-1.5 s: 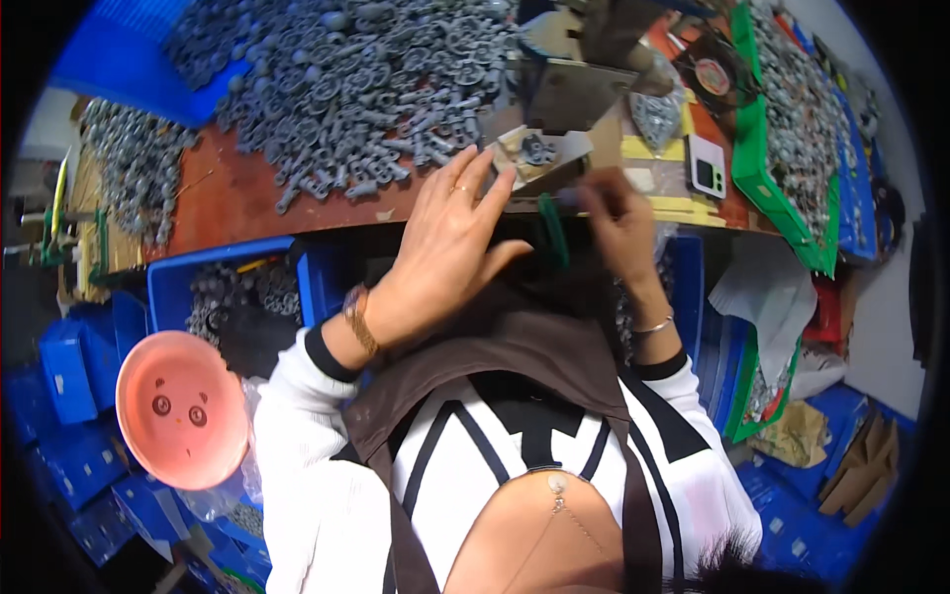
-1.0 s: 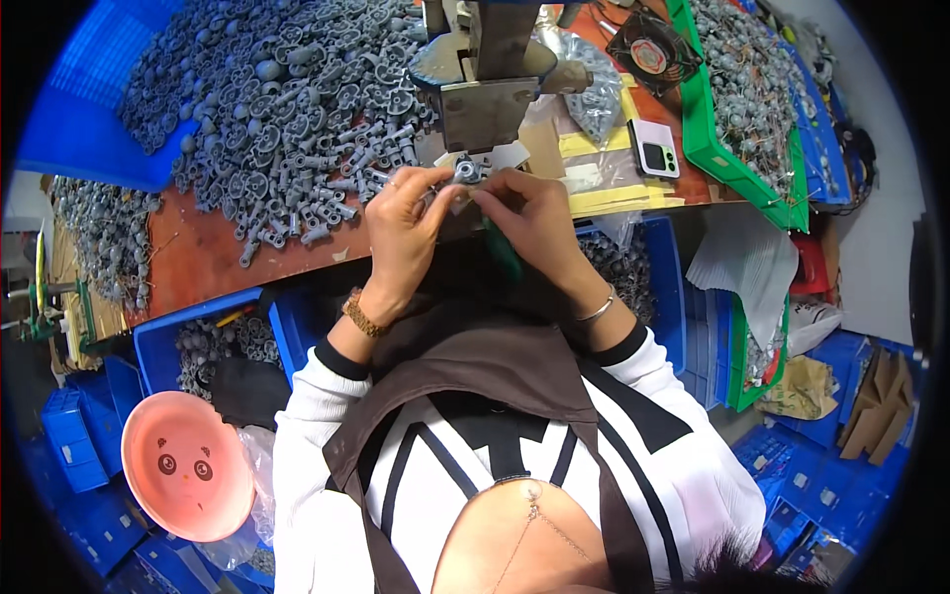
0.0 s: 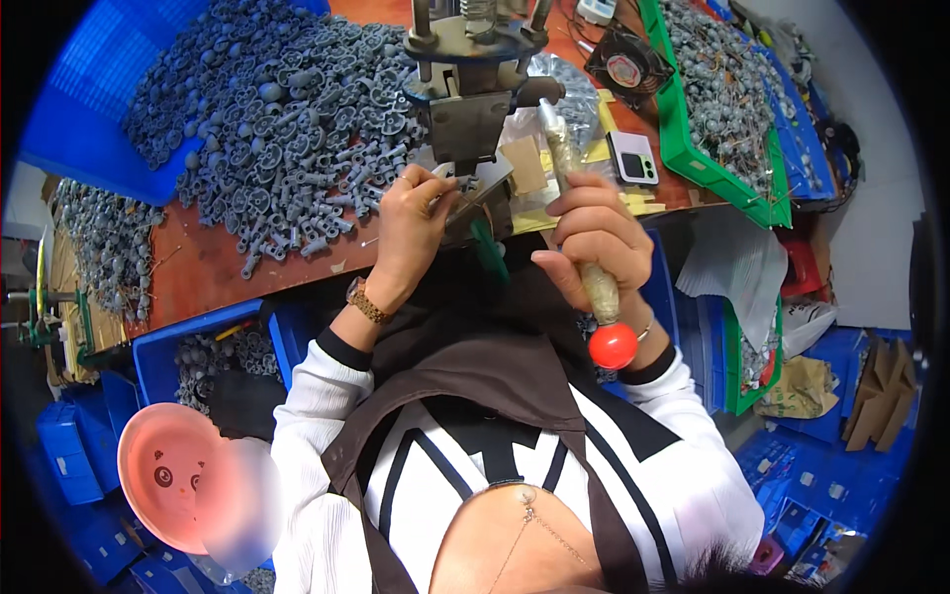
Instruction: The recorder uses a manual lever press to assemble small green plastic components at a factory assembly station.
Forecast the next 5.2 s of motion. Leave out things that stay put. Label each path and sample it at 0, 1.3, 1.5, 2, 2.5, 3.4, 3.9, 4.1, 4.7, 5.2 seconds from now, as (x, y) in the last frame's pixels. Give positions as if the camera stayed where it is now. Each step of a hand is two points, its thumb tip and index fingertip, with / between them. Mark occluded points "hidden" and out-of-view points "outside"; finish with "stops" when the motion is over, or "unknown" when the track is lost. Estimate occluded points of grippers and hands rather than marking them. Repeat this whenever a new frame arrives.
press lever with red knob: (582, 235) (529, 54) stops
grey plastic half shell: hidden (351, 150) (399, 205) (468, 176) stops
cord with grey ball: hidden hidden (731, 102) (791, 96) (635, 252) (504, 217) (470, 217) (471, 216) (474, 221) (490, 235)
grey plastic half shell with socket: hidden hidden hidden hidden hidden (352, 154) (418, 182) (437, 202) (447, 219) (476, 224)
left hand: (457, 193)/(453, 179) (334, 161)/(337, 147) (387, 197)/(376, 175) (465, 197)/(449, 175) (325, 168)/(330, 151) (345, 160)/(354, 138) (416, 194)/(411, 169) (436, 215)/(431, 194) (459, 227)/(451, 202) (478, 239)/(474, 210)
right hand: (542, 252)/(574, 231) (727, 108)/(730, 110) (742, 98)/(747, 104) (826, 85)/(820, 81) (682, 226)/(682, 211) (524, 231)/(521, 228) (490, 225)/(499, 228) (486, 226)/(500, 234) (497, 237)/(509, 241) (495, 232)/(498, 242)

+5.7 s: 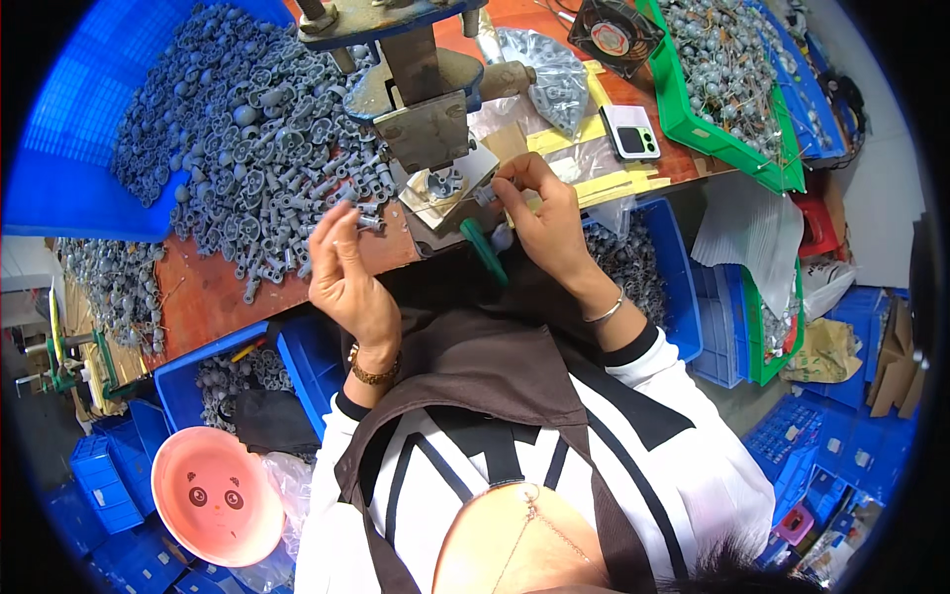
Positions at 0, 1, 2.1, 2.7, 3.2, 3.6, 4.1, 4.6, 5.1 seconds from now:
grey plastic half shell: (444, 183) (451, 185) (623, 279) hidden hidden hidden hidden hidden hidden
cord with grey ball: (500, 230) (479, 218) (637, 329) hidden hidden hidden hidden hidden hidden
grey plastic half shell with socket: (484, 193) (449, 178) (621, 275) hidden hidden hidden hidden hidden hidden
grey plastic half shell: hidden hidden hidden (400, 200) (443, 181) stops
cord with grey ball: hidden hidden hidden (702, 69) (772, 58) (686, 229) (600, 263) (462, 237) (448, 237)
grey plastic half shell with socket: hidden hidden hidden hidden hidden hidden (275, 168) (348, 182) (418, 205)
left hand: (362, 223)/(358, 206) (438, 198)/(435, 181) (257, 183)/(240, 176) (413, 199)/(399, 190) (446, 203)/(435, 187) (277, 158)/(278, 136) (280, 173)/(263, 168) (327, 184)/(321, 170) (408, 229)/(397, 217)
right hand: (498, 184)/(500, 182) outside/(490, 0) (649, 287)/(651, 275) (702, 61)/(712, 70) (820, 45)/(800, 41) (751, 174)/(733, 200) (627, 256)/(622, 271) (497, 251)/(499, 257) (460, 251)/(471, 270)

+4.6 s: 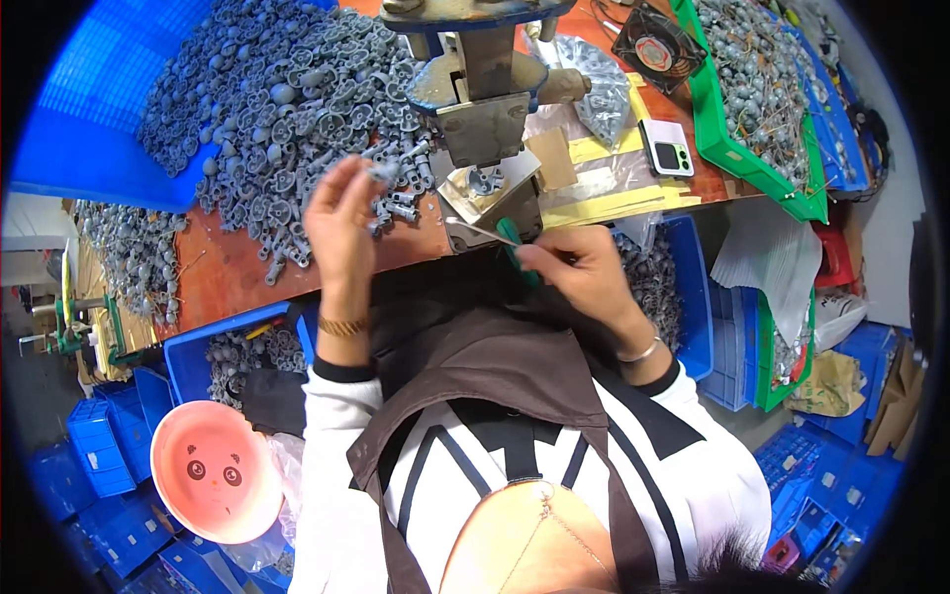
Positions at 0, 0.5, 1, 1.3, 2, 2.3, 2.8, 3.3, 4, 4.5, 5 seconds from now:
press lever with red knob: (545, 52) (545, 52) (545, 52) (545, 52) (545, 52) (548, 37) (650, 142) (544, 48) stops
grey plastic half shell: (485, 181) (485, 181) (485, 181) (485, 181) (485, 181) (487, 181) (478, 189) (559, 238) hidden hidden hidden
cord with grey ball: (497, 238) (483, 236) (507, 246) (545, 220) (489, 199) (509, 212) (495, 214) (576, 257) hidden hidden hidden
grey plastic half shell with socket: (384, 172) (455, 201) (498, 239) (544, 199) (479, 180) (482, 175) (471, 182) (536, 231) hidden hidden hidden
cord with grey ball: hidden hidden hidden hidden hidden hidden hidden hidden hidden (823, 62) (816, 30)
left hand: (363, 173)/(357, 157) (444, 225)/(433, 211) (485, 251)/(478, 209) (418, 248)/(438, 225) (476, 193)/(463, 177) (479, 196)/(471, 179) (465, 211)/(454, 186) (304, 140)/(281, 120) (384, 166)/(386, 148) (384, 173)/(380, 163) (382, 195)/(379, 179)
right hand: (531, 254)/(532, 261) (494, 251)/(503, 270) (518, 247)/(514, 246) (555, 197)/(551, 199) (496, 200)/(503, 185) (552, 30)/(537, 34) (588, 117)/(613, 99) (566, 233)/(570, 228) (791, 138)/(794, 140) unknown

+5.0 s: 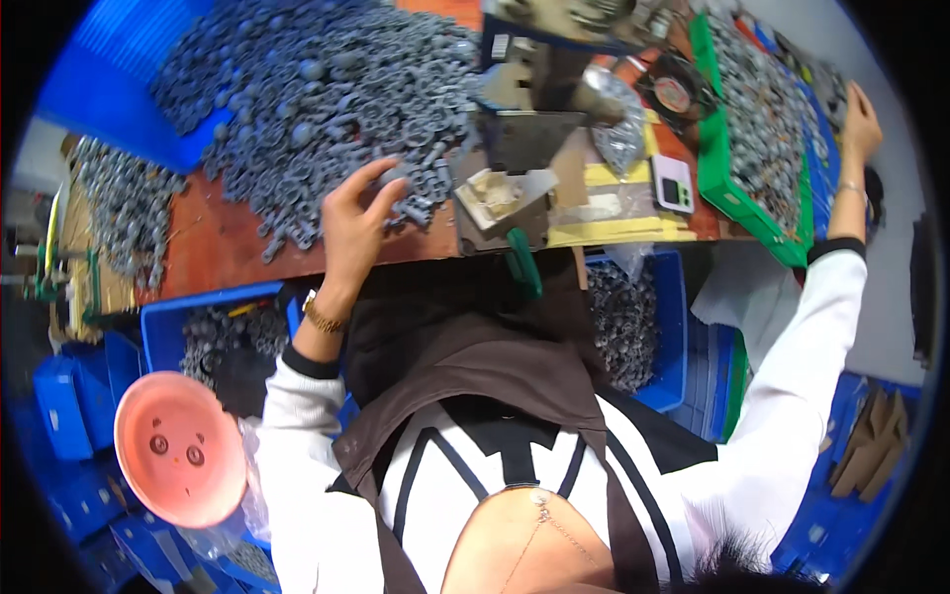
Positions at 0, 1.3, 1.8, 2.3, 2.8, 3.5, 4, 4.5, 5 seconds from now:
press lever with red knob: (597, 77) (597, 77) (597, 77) (597, 77) (597, 77) (597, 77) (597, 77) (597, 77) (592, 58)
grey plastic half shell: (398, 172) (511, 188) stops
cord with grey ball: (834, 98) (801, 148) (725, 215) (517, 234) (516, 244) (532, 253) (546, 254) (510, 209) (528, 227)
grey plastic half shell with socket: hidden hidden hidden (485, 203) (518, 232) (526, 237) (538, 233) (501, 191) (508, 187)
left hand: (401, 186)/(400, 169) (509, 201)/(503, 187) (363, 170)/(347, 158) (455, 211)/(464, 203) (488, 227)/(498, 221) (507, 243)/(515, 228) (430, 210)/(412, 177) (489, 204)/(481, 183) (492, 202)/(488, 186)
right hand: (853, 82)/(854, 80) (808, 140)/(806, 150) (848, 255)/(850, 217) (526, 250)/(534, 255) (515, 246)/(522, 249) (526, 256)/(523, 228) (538, 240)/(530, 219) (506, 213)/(513, 206) outside

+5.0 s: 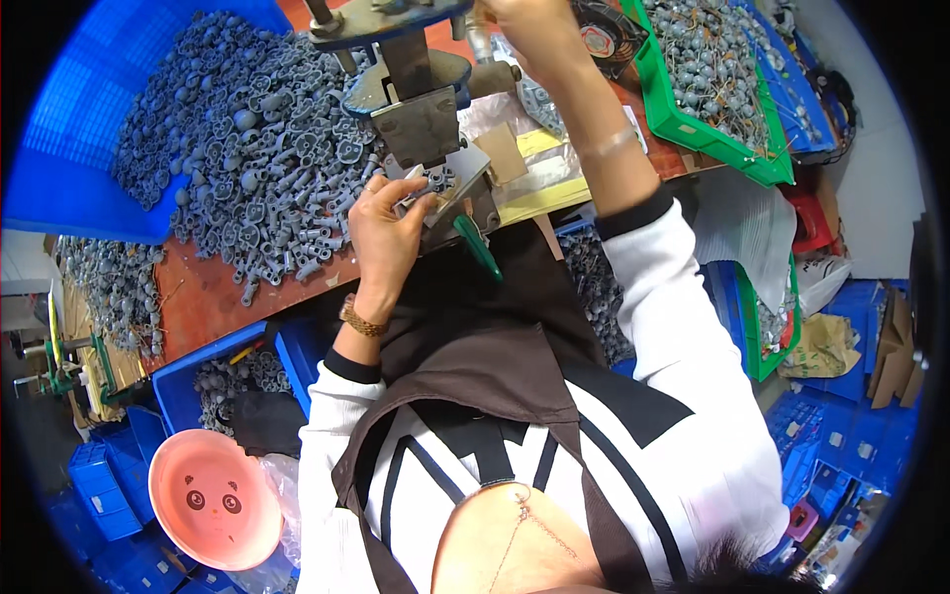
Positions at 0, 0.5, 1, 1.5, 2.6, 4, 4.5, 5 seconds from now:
press lever with red knob: (478, 30) (475, 36) (475, 36) (475, 36) (475, 36) (475, 36) (475, 36) (593, 211)
grey plastic half shell: (438, 183) (439, 186) (624, 228) hidden hidden hidden hidden hidden
cord with grey ball: (466, 211) (460, 208) (641, 251) hidden hidden hidden hidden hidden
grey plastic half shell with socket: (436, 178) (437, 183) (626, 223) hidden hidden hidden hidden hidden
grey plastic half shell: hidden hidden (268, 197) (437, 177) (438, 181) stops
cord with grey ball: hidden hidden hidden (671, 66) (511, 226) (451, 224) (449, 203) (482, 214)
grey plastic half shell with socket: hidden hidden hidden hidden (400, 202) (451, 211) (439, 180) (431, 180)
left hand: (433, 197)/(425, 183) (320, 190)/(298, 176) (275, 200)/(268, 186) (446, 191)/(432, 178) (381, 212)/(380, 187) (451, 229)/(439, 208) (432, 197)/(426, 183) (431, 198)/(423, 183)
right hand: outside (508, 159)/(521, 137) (644, 259)/(649, 253) (672, 48)/(671, 56) (543, 240)/(545, 249) (452, 210)/(454, 201) (461, 209)/(468, 199) (497, 149)/(518, 145)

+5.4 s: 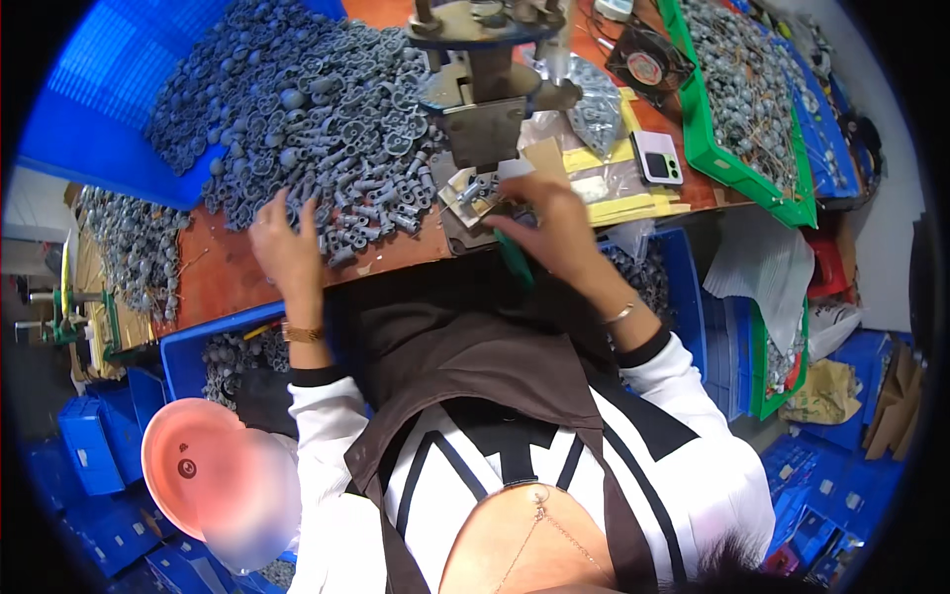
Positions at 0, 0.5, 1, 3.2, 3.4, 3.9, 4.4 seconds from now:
grey plastic half shell: (477, 189) (683, 257) hidden hidden hidden hidden hidden
cord with grey ball: (502, 211) (701, 305) hidden hidden hidden hidden hidden
grey plastic half shell with socket: (475, 186) (684, 253) hidden hidden hidden hidden hidden
grey plastic half shell: hidden (295, 209) (334, 204) (478, 183) stops
cord with grey ball: hidden hidden (745, 100) (468, 235) (468, 232) (466, 242) (538, 241)
grey plastic half shell with socket: hidden hidden hidden (431, 209) (437, 211) (450, 221) (526, 211)
left hand: (311, 201)/(288, 191) (288, 224)/(287, 202) (341, 215)/(329, 210) (416, 205)/(427, 176) (427, 208)/(433, 174) (439, 220)/(446, 182) (400, 227)/(413, 212)
right hand: (507, 208)/(513, 193) (722, 213)/(721, 217) (746, 95)/(751, 97) (478, 241)/(490, 264) (476, 241)/(488, 266) (472, 246)/(476, 266) (531, 201)/(528, 204)

